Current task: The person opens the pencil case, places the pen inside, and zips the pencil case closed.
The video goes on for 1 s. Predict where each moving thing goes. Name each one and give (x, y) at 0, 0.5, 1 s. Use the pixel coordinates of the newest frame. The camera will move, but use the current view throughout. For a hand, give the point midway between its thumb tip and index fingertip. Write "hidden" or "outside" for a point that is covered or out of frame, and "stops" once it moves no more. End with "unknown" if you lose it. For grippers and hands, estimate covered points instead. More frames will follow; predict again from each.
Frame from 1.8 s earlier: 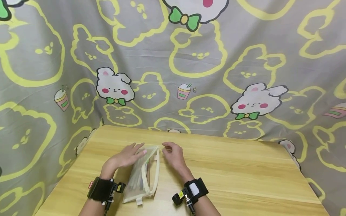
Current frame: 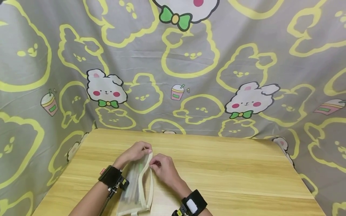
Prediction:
right hand: (153, 166) (152, 188) (151, 210)

